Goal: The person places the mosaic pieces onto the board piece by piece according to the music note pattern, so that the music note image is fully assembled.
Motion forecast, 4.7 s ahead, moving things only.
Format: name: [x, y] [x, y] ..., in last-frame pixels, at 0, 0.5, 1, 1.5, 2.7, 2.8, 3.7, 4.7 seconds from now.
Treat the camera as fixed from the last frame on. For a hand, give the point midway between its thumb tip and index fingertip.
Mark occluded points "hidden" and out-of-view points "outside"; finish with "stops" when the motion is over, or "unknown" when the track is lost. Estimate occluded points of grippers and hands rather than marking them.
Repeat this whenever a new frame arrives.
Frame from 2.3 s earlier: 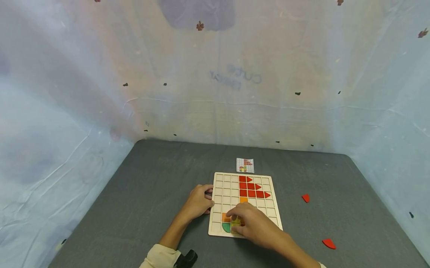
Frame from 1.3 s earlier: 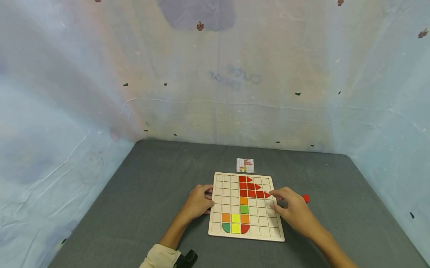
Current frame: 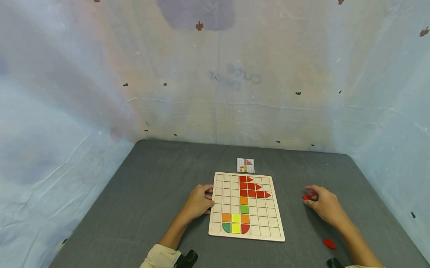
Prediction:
red quarter-circle mosaic piece: [306, 197] [306, 199] [305, 198] [293, 197] [256, 200] [253, 200] [239, 206] [235, 209]
right hand: [303, 196] [303, 201] [301, 202] [288, 201] [251, 204] [249, 205] [233, 210] [232, 209]

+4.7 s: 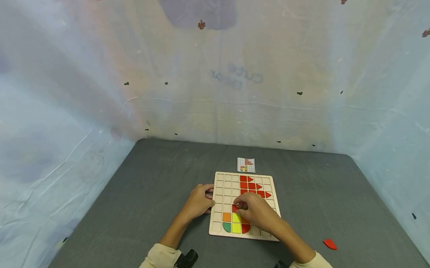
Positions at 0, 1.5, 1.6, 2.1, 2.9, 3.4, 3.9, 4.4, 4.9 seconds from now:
red quarter-circle mosaic piece: [331, 244] hidden hidden hidden [331, 244] [328, 243] [318, 237] [293, 223] [266, 213]
right hand: [233, 209] [286, 220] [290, 221] [313, 233] [323, 243] [327, 247] [316, 240] [289, 227] [264, 217]

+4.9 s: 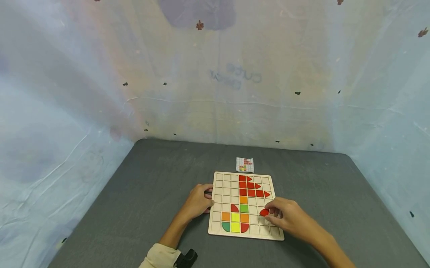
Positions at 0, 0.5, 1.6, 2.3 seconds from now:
red quarter-circle mosaic piece: [264, 212] [248, 208] [230, 207] [226, 207]
right hand: [263, 216] [247, 211] [228, 210] [223, 210]

